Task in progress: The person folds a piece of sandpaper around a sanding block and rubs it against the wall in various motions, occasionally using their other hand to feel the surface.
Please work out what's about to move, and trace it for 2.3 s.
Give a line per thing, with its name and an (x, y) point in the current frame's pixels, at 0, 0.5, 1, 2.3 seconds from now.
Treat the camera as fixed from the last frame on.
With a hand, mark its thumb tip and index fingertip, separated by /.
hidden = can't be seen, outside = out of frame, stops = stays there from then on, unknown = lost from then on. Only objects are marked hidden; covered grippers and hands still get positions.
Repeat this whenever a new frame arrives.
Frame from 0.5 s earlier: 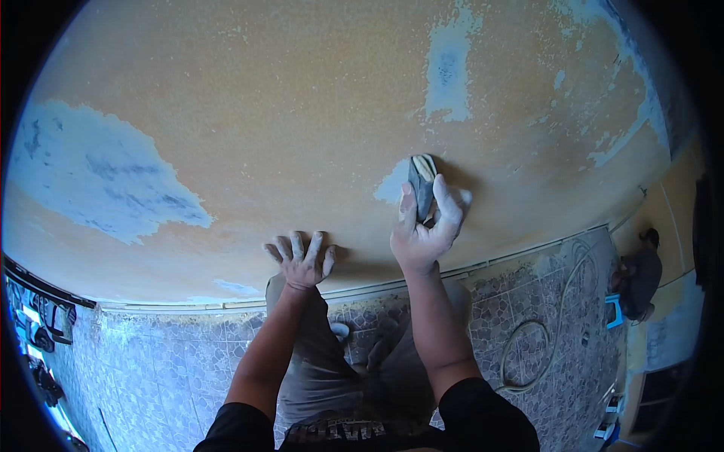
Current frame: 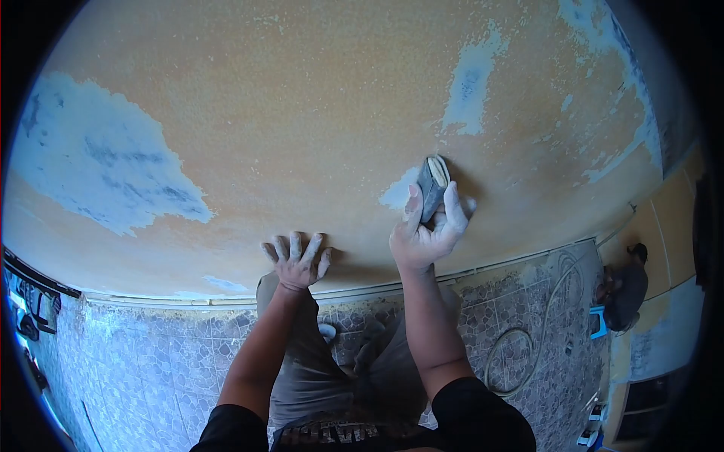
sanding block wrapped in gray sandpaper: (433, 185) (426, 203) (407, 221) (379, 220)
right hand: (413, 192)/(450, 184) (407, 208)/(438, 205) (401, 221)/(427, 220) (368, 217)/(387, 213)

